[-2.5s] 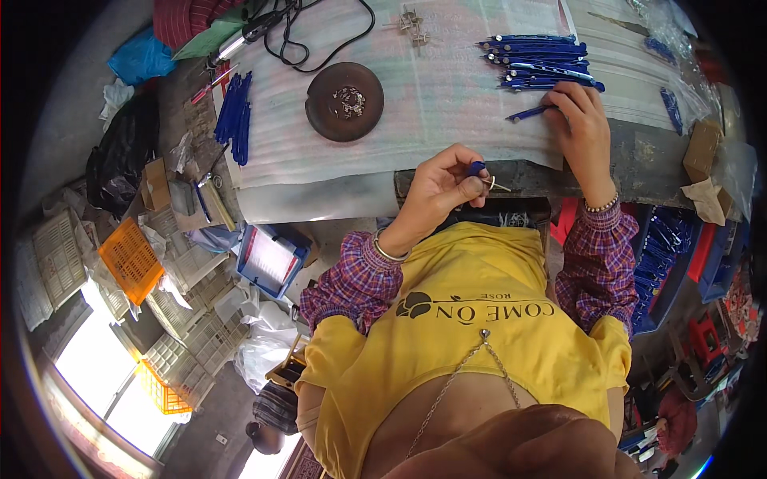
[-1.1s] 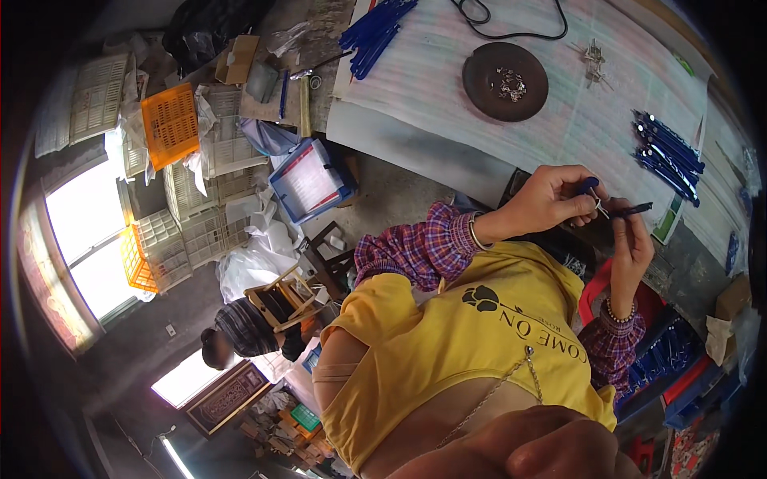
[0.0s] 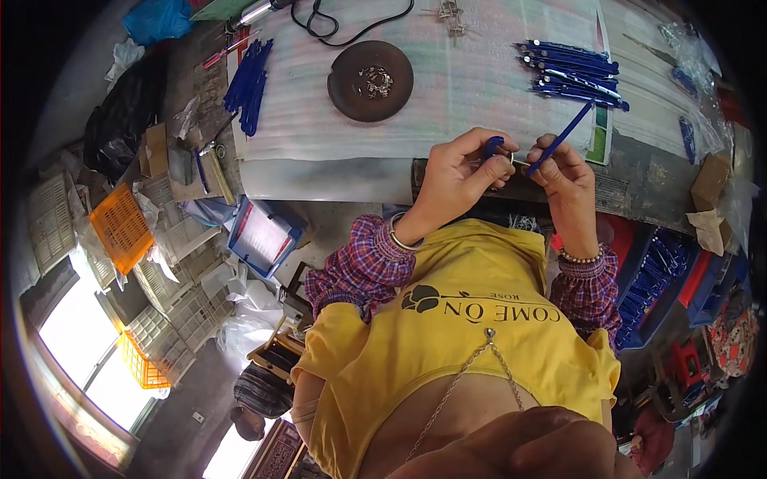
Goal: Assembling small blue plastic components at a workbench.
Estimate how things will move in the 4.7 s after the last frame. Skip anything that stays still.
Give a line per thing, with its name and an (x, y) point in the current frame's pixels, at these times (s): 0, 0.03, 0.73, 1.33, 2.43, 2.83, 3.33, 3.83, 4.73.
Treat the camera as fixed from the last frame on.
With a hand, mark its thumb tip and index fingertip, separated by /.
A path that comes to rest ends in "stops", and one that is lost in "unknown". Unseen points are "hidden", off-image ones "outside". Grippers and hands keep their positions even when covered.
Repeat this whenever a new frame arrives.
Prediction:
blue plastic arm with metal screw: (490, 148) (490, 148) (498, 164) (502, 178) (506, 187) (500, 184) (503, 205) (503, 196) (511, 164)
blue plastic arm: (558, 139) (560, 138) (582, 157) (586, 169) (590, 180) (597, 192) (599, 186) (582, 202) (557, 152)
left hand: (505, 162)/(511, 148) (505, 163)/(511, 148) (519, 168)/(522, 153) (521, 180)/(526, 166) (521, 186)/(529, 174) (515, 187)/(522, 178) (522, 198)/(528, 187) (519, 193)/(528, 185) (528, 175)/(532, 167)
right hand: (547, 160)/(539, 141) (547, 161)/(540, 141) (542, 172)/(546, 157) (542, 184)/(546, 170) (545, 189)/(547, 176) (547, 196)/(553, 182) (552, 195)/(555, 184) (541, 200)/(549, 185) (572, 180)/(561, 152)

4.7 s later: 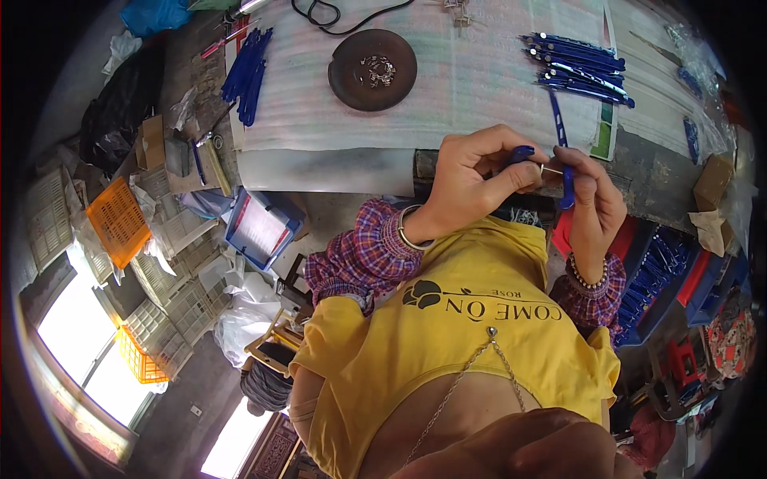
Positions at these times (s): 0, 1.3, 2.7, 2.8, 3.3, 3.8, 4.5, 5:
blue plastic arm with metal screw: (515, 157) (526, 138) (532, 162) (529, 153) (523, 158) (532, 175) (541, 156) (527, 157)
blue plastic arm: (562, 146) (565, 163) (563, 190) (568, 190) (596, 156) (591, 131) (591, 185) (574, 192)
left hand: (533, 169)/(537, 160) (543, 153)/(547, 139) (543, 166)/(552, 158) (544, 161)/(550, 150) (544, 166)/(546, 155) (552, 178)/(558, 166) (555, 180)/(560, 169) (539, 165)/(546, 153)
right hand: (577, 175)/(566, 147) (574, 161)/(567, 143) (569, 169)/(561, 141) (574, 168)/(569, 135) (576, 170)/(568, 158) (585, 172)/(576, 169) (594, 183)/(592, 166) (580, 170)/(576, 150)

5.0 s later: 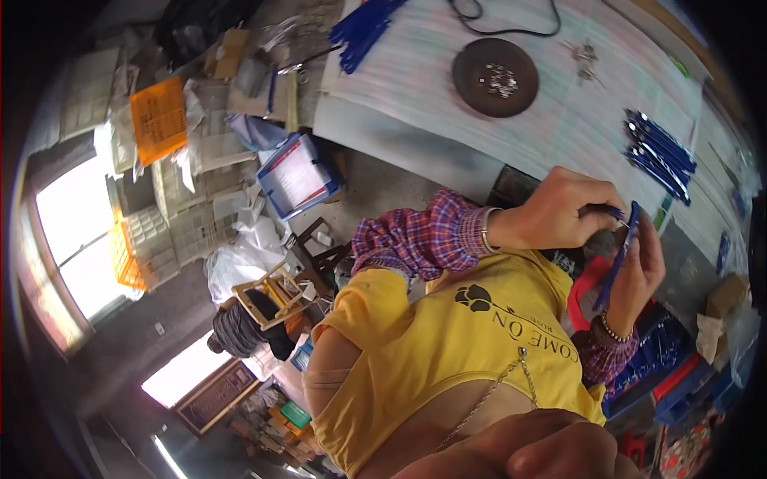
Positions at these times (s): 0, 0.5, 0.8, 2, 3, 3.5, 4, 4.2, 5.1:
blue plastic arm with metal screw: (600, 211) (596, 215) (588, 204) (579, 182) (577, 187) (576, 229) (592, 192) (573, 165) (552, 135)
blue plastic arm: (620, 255) (655, 229) (636, 221) (633, 216) (613, 255) (563, 267) (619, 198) (605, 208) (621, 238)
left hand: (607, 221)/(618, 214) (604, 227)/(611, 223) (598, 225)/(604, 219) (594, 201)/(597, 195) (592, 207)/(593, 202) (571, 250)/(575, 243) (605, 206)/(609, 199) (588, 183)/(593, 183) (312, 81)/(302, 68)
right hand: (631, 238)/(633, 220) (626, 243)/(628, 243) (647, 235)/(650, 221) (630, 249)/(667, 197) (616, 211)/(677, 173) (578, 279)/(575, 260) (609, 213)/(613, 195) (610, 222)/(616, 206) (623, 239)/(617, 221)

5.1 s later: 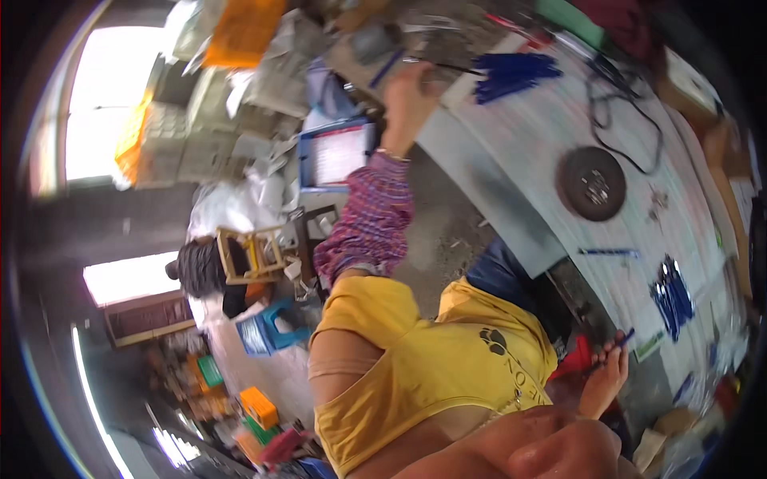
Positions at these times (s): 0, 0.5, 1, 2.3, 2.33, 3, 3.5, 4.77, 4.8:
blue plastic arm with metal screw: (610, 251) (610, 251) (610, 251) (610, 251) (610, 251) (610, 251) (610, 251) (627, 247) (627, 250)
blue plastic arm: (616, 346) (593, 364) (592, 387) (582, 384) (581, 385) (600, 384) (599, 363) (596, 344) (597, 345)
red-handled screwdriver: (511, 26) (510, 26) (484, 3) (639, 404) (640, 400) (665, 371) (541, 46) stops
left hand: (439, 86)/(439, 69) (499, 24)/(501, 14) (474, 14)/(481, 2) (615, 377)/(620, 384) (615, 376)/(621, 381) (630, 354)/(640, 345) (554, 114)/(567, 98) (611, 250)/(628, 239) (613, 252)/(630, 242)
right hand: (618, 347)/(618, 332) (595, 364)/(600, 348) (598, 387)/(602, 374) (598, 372)/(596, 365) (599, 372)/(596, 365) (607, 385)/(600, 367) (608, 363)/(600, 349) (607, 342)/(607, 326) (606, 344)/(607, 327)

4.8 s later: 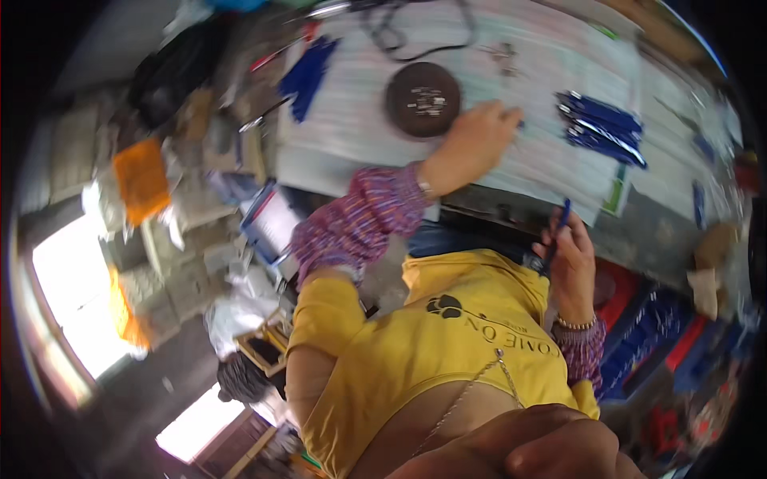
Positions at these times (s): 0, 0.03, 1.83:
blue plastic arm with metal screw: (518, 125) (521, 127) (561, 239)
blue plastic arm: (556, 237) (559, 238) (561, 253)
left hand: (505, 140)/(513, 116) (510, 140)/(519, 117) (553, 233)/(566, 227)
right hand: (564, 229)/(558, 212) (565, 231)/(560, 212) (567, 247)/(568, 237)

